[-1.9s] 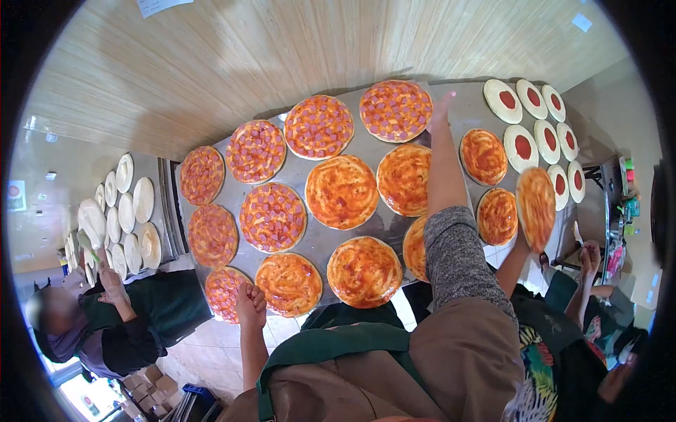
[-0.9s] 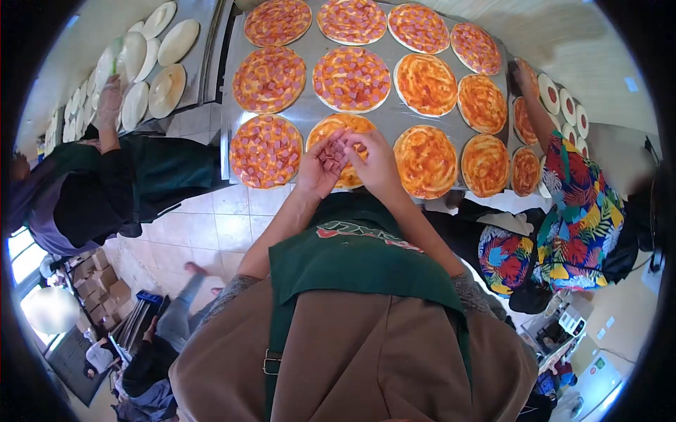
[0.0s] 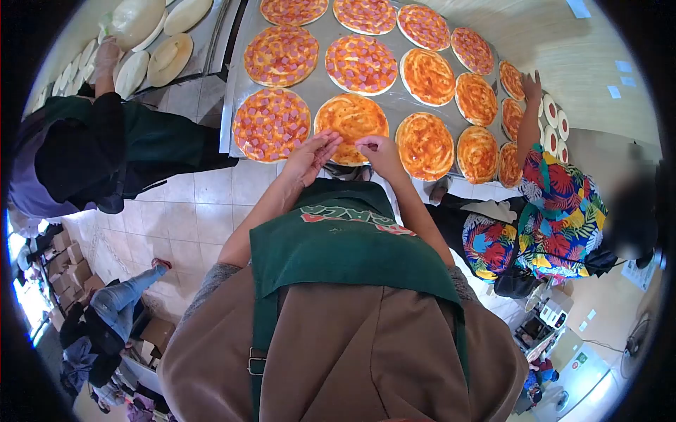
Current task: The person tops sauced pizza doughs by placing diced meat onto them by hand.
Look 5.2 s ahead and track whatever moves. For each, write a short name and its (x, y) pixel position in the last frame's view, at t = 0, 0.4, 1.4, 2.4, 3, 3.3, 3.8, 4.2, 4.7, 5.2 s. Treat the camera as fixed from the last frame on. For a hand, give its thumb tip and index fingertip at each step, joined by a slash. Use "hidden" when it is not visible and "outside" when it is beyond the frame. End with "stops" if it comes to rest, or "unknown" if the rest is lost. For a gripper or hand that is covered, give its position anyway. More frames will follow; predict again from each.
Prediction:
handful of diced pink meat: (317, 156) (297, 158) (275, 165) (293, 166) (293, 166) (293, 161) (301, 155) (290, 160) (286, 159) (285, 157)
left hand: (324, 138)/(331, 132) (301, 138)/(308, 133) (273, 148)/(280, 140) (290, 147)/(300, 143) (288, 146)/(302, 142) (285, 142)/(304, 137) (298, 137)/(313, 134) (286, 144)/(300, 139) (283, 143)/(295, 138) (280, 143)/(293, 138)
right hand: (358, 148)/(357, 145) (333, 152)/(338, 151) (324, 143)/(323, 140) (300, 151)/(302, 143) (323, 120)/(325, 120) (315, 127)/(316, 126) (323, 124)/(326, 122) (327, 109)/(329, 109) (333, 105)/(335, 104) (335, 103)/(340, 101)

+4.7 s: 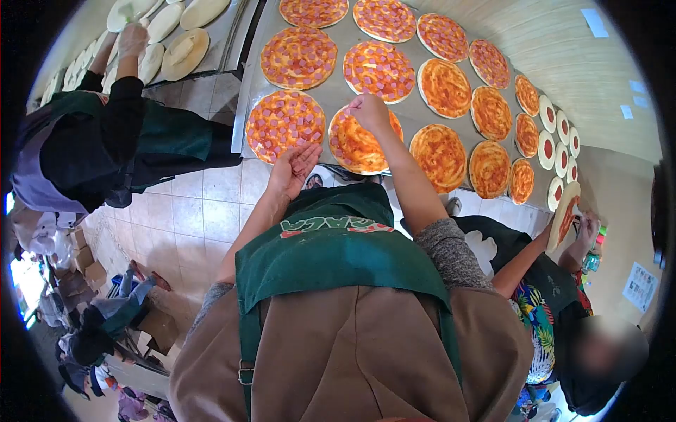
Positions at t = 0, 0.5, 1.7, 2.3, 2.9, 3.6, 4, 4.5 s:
handful of diced pink meat: (299, 164) (298, 161) (297, 163) (303, 161) (327, 164) (329, 162) (320, 162) (315, 165)
left hand: (297, 148)/(309, 143) (294, 148)/(307, 143) (292, 147)/(305, 142) (292, 143)/(315, 137) (338, 148)/(344, 146) (335, 143)/(344, 141) (327, 145)/(331, 140) (324, 148)/(327, 144)
right hand: (349, 111)/(351, 111) (351, 110)/(356, 108) (351, 113)/(358, 111) (314, 153)/(318, 146) (347, 151)/(347, 147) (368, 161)/(366, 157) (362, 169)/(363, 165) (364, 169)/(369, 169)

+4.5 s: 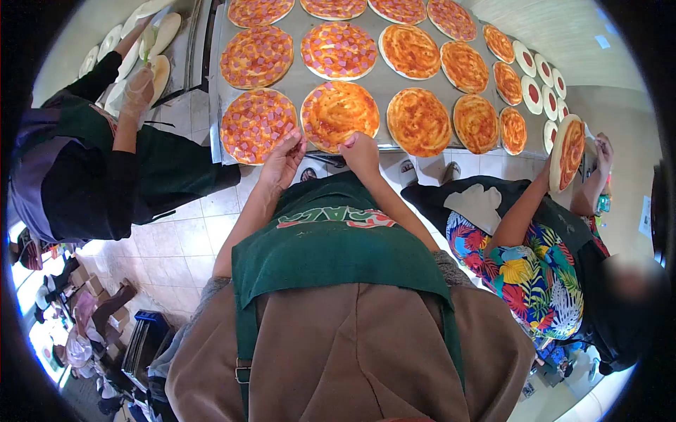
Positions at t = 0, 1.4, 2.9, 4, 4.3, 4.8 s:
handful of diced pink meat: (290, 154) (286, 158) (305, 149) (308, 154) (303, 154) (301, 153)
left hand: (295, 135)/(298, 130) (290, 140)/(294, 136) (310, 132)/(314, 129) (310, 136)/(316, 135) (306, 137)/(311, 135) (303, 138)/(308, 134)
right hand: (343, 147)/(348, 147) (355, 146)/(361, 147) (372, 128)/(375, 125) (378, 118)/(377, 118) (378, 123)/(382, 121) (376, 114)/(383, 111)

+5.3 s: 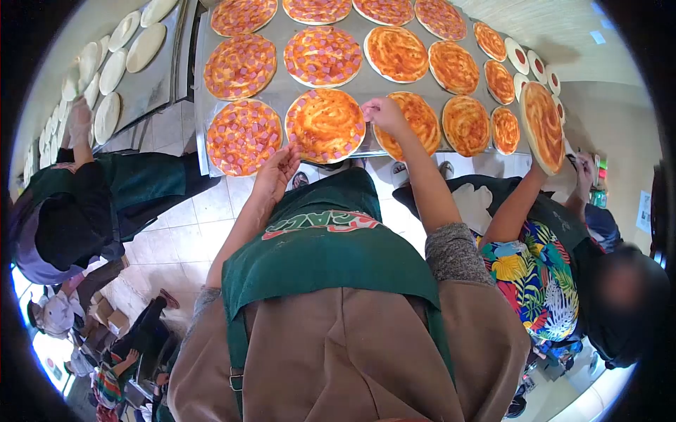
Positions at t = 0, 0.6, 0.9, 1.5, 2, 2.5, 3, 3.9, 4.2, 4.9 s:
handful of diced pink meat: (285, 165) (292, 160) (299, 160) (307, 162) (300, 161) (294, 166) (289, 165) (275, 170) (275, 180) (293, 162)
left hand: (283, 149)/(292, 145) (286, 140)/(304, 137) (295, 139)/(311, 138) (316, 149)/(321, 147) (307, 144)/(310, 142) (298, 148)/(302, 147) (292, 146)/(297, 145) (274, 153)/(279, 150) (274, 166)/(279, 163) (301, 150)/(305, 150)
right hand: (362, 112)/(363, 112) (336, 116)/(341, 115) (308, 148)/(305, 136) (327, 148)/(325, 140) (355, 116)/(353, 117) (349, 99)/(354, 101) (343, 94)/(348, 96) (339, 33)/(342, 32) (212, 71)/(209, 73) (315, 142)/(315, 142)

